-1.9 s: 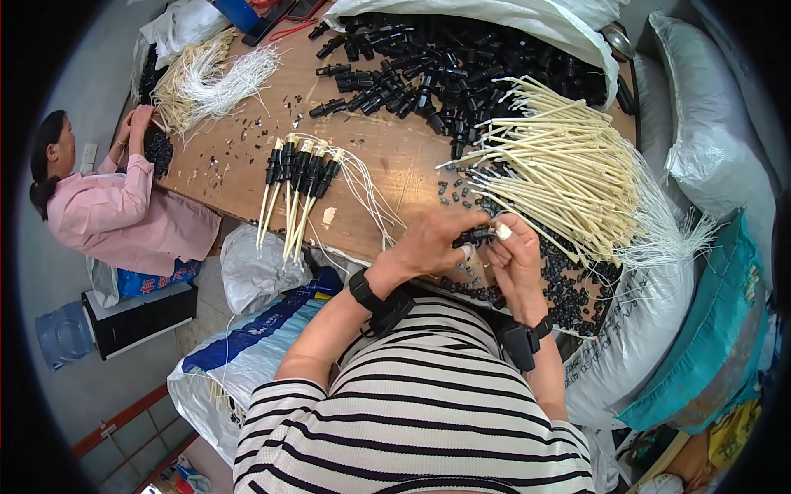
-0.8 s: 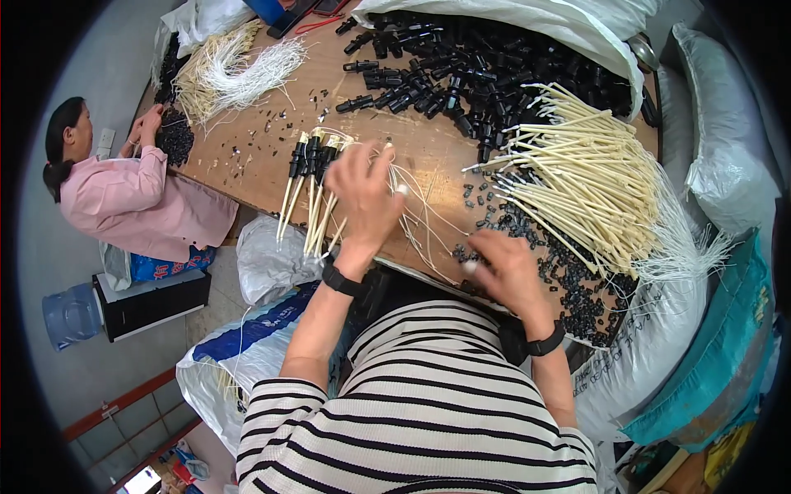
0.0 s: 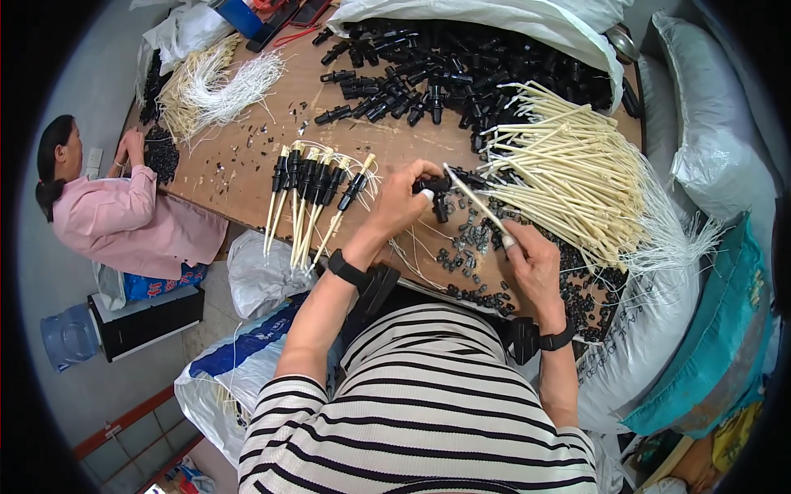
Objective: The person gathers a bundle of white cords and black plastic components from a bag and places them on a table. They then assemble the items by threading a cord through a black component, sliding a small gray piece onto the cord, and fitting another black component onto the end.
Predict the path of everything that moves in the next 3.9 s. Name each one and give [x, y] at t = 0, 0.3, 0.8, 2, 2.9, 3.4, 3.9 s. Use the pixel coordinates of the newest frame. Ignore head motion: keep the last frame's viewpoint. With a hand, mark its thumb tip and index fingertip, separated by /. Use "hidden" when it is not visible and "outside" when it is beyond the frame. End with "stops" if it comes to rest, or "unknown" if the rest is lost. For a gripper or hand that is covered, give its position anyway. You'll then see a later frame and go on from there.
black plastic connector: [430, 185] [454, 225] [425, 202] [459, 240] [461, 254] [468, 250] [468, 236]
black plastic connector: [440, 206] hidden hidden [421, 134] stops
cream tube with white cord: [484, 210] [481, 243] [407, 217] [416, 239] [428, 253] [429, 251] [414, 232]
small gray plastic piece: hidden hidden hidden hidden hidden [445, 181] [482, 225]
left hand: [426, 191]/[439, 174] [445, 211]/[462, 214] [433, 216]/[435, 203] [442, 243]/[464, 225] [437, 195]/[446, 175] [439, 188]/[451, 173] [473, 230]/[487, 206]
right hand: [513, 242]/[508, 221] [497, 251]/[491, 227] [510, 257]/[512, 251] [479, 249]/[477, 238] [484, 248]/[481, 247] [491, 244]/[488, 243] [482, 234]/[477, 232]

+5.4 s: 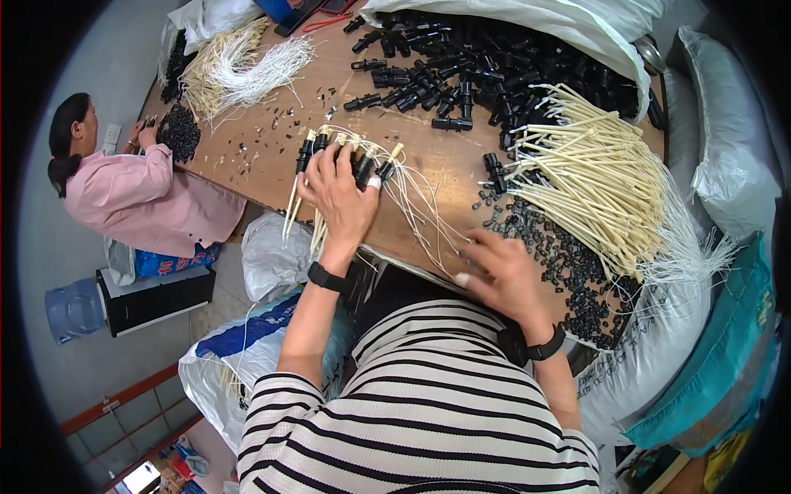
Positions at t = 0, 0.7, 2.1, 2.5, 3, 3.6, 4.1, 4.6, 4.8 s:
black plastic connector: [494, 173] [471, 177] [472, 217] [466, 225] [478, 247] [468, 253] [491, 246] [483, 232] [478, 245]
cream tube with white cord: hidden [545, 212] [452, 230] [439, 228] [441, 240] [435, 248] [457, 242] [448, 232] [445, 250]
small gray plastic piece: hidden hidden hidden hidden hidden hidden [479, 209] [499, 228] [494, 232]
left hand: [369, 175]/[365, 156] [468, 183]/[481, 163] [480, 233]/[488, 222] [457, 233]/[477, 216] [460, 247]/[488, 228] [473, 248]/[481, 240] [474, 215]/[481, 206] [486, 234]/[494, 224] [481, 232]/[489, 221]
right hand: [473, 265]/[472, 244] [555, 242]/[556, 229] [485, 255]/[487, 241] [502, 242]/[501, 234] [495, 251]/[491, 237] [488, 257]/[484, 241] [510, 239]/[508, 238] [501, 237]/[499, 236] [501, 239]/[498, 240]

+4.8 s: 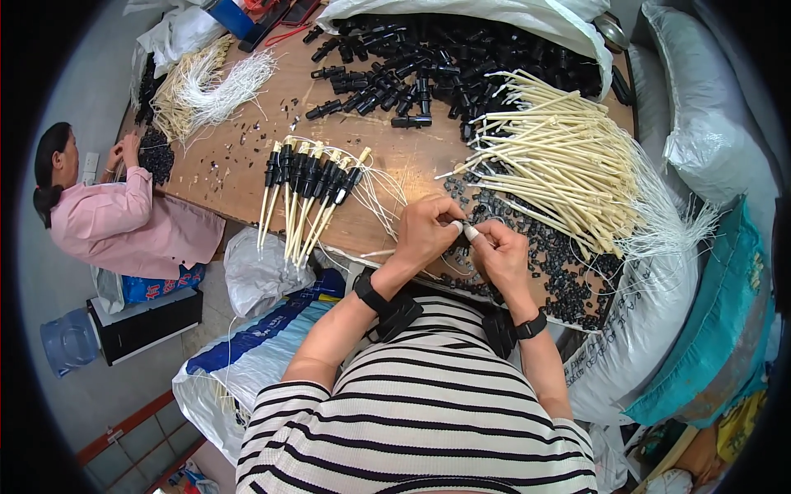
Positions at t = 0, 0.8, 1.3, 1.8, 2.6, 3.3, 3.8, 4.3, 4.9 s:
black plastic connector: [450, 237] [446, 235] [347, 177] [337, 185] stops
black plastic connector: [412, 121] [412, 121] [412, 121] [412, 148] [420, 182] [423, 194] [468, 226] [428, 202] [444, 222]
cream tube with white cord: [418, 246] [398, 243] [329, 210] [322, 213] stops
cream tube with white cord: hidden hidden hidden [527, 208] [522, 216] [484, 226] [486, 228] [411, 219] [413, 227]
left hand: [452, 224]/[459, 213] [442, 238]/[458, 217] [390, 167]/[387, 134] [409, 155]/[408, 144] [422, 197]/[421, 180] [420, 197]/[432, 185] [455, 230]/[477, 211] [436, 214]/[436, 211] [429, 231]/[451, 211]
right hand: [473, 230]/[470, 230] [462, 239]/[464, 221] [484, 234]/[486, 217] [538, 218]/[536, 208] [528, 224]/[529, 217] [500, 242]/[492, 225] [521, 224]/[526, 206] [483, 252]/[486, 240] [476, 232]/[473, 221]

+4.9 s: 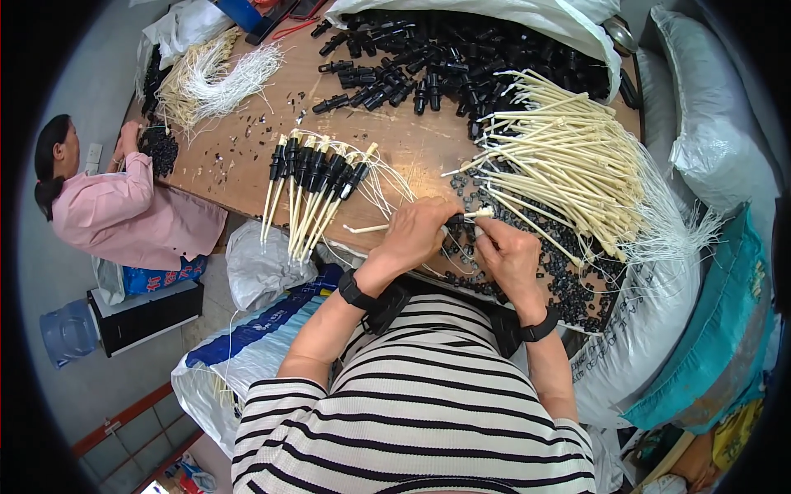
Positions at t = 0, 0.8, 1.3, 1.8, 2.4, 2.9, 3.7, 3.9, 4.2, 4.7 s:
black plastic connector: [450, 220] [450, 227] [471, 242] [467, 239] [464, 226] [460, 226] [428, 205] [323, 161] hidden hidden
black plastic connector: hidden hidden hidden hidden hidden [420, 98] [420, 98] [420, 98] [412, 94] [438, 155]
cream tube with white cord: [418, 224] [421, 225] [433, 242] [429, 239] [428, 223] [423, 227] [393, 211] [306, 196] hidden hidden
small gray plastic piece: hidden hidden hidden [434, 184] [476, 224] [472, 224] hidden hidden hidden hidden
left hand: [434, 228]/[456, 209] [451, 228]/[454, 220] [419, 191]/[434, 176] [431, 190]/[440, 177] [468, 230]/[479, 215] [458, 222]/[465, 212] [420, 201]/[425, 191] [334, 166]/[327, 143] [432, 124]/[432, 96] [430, 160]/[444, 138]
right hand: [482, 231]/[478, 219] [474, 235]/[470, 222] [492, 237]/[488, 231] [487, 233]/[485, 231] [486, 229]/[485, 221] [480, 236]/[478, 228] [482, 219]/[485, 206] [475, 224]/[475, 206] [519, 230]/[523, 220] [521, 226]/[520, 211]

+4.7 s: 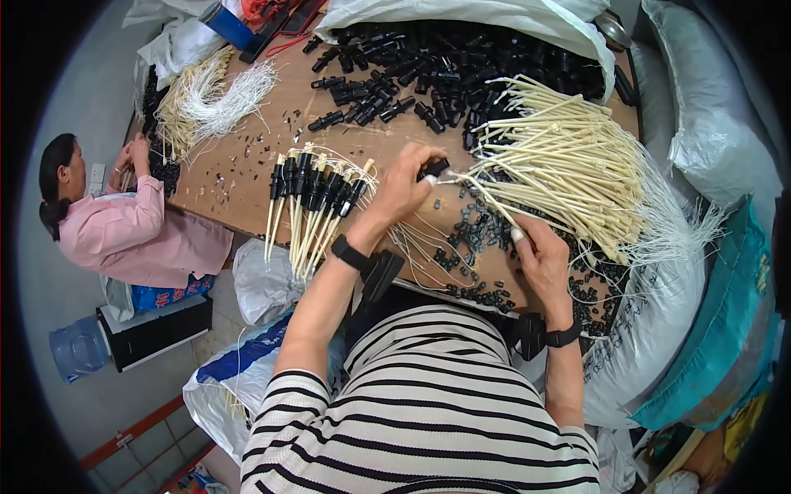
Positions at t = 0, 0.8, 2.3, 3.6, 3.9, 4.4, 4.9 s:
black plastic connector: [433, 169] [467, 236] [447, 241] [457, 237] [462, 237] [452, 238] [276, 173]
cream tube with white cord: [509, 219] [484, 241] [416, 240] [420, 239] [420, 235] [401, 237] [266, 207]
left hand: [426, 173]/[438, 151] [471, 237]/[485, 227] [442, 243]/[461, 227] [463, 236]/[470, 222] [461, 237]/[471, 221] [446, 241]/[460, 227] [287, 180]/[277, 163]
right hand: [519, 235]/[517, 220] [517, 237]/[524, 209] [469, 247]/[466, 234] [473, 237]/[470, 232] [484, 238]/[479, 232] [467, 242]/[471, 232] [439, 243]/[432, 227]

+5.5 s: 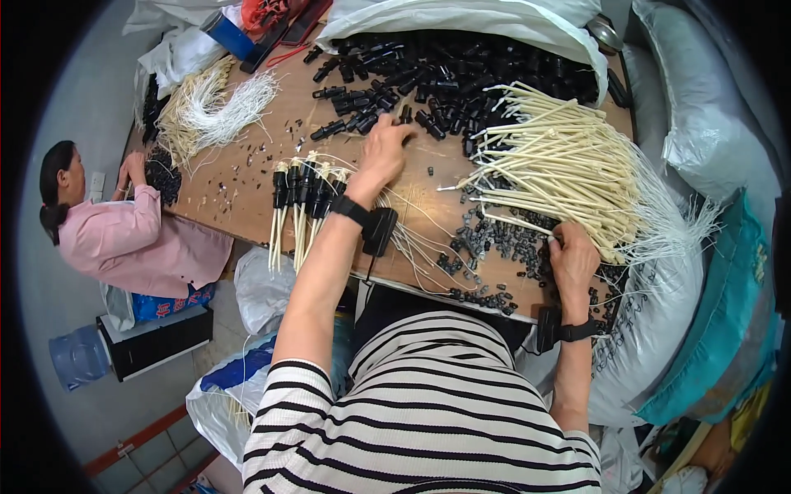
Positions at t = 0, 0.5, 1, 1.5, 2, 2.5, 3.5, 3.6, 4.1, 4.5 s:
black plastic connector: [404, 123] [433, 196] [449, 219] [451, 212] [455, 230] [453, 218] [455, 242] stops
cream tube with white cord: [534, 227] [497, 223] [494, 246] [499, 241] [486, 241] [438, 228] [413, 246] [418, 243] [420, 238] [421, 234]
left hand: [401, 143]/[414, 128] [442, 205]/[445, 196] [442, 217]/[457, 205] [440, 223]/[451, 211] [443, 235]/[455, 226] [460, 229]/[464, 220] [450, 247]/[471, 222] [457, 245]/[469, 218] [447, 244]/[457, 225] [461, 243]/[464, 225]
right hand: [555, 238]/[559, 230] [506, 240]/[500, 220] [493, 248]/[488, 232] [498, 246]/[494, 231] [519, 239]/[525, 231] [459, 252]/[465, 235] [470, 248]/[467, 233] [475, 244]/[472, 232] [482, 243]/[475, 230] [481, 247]/[475, 230]

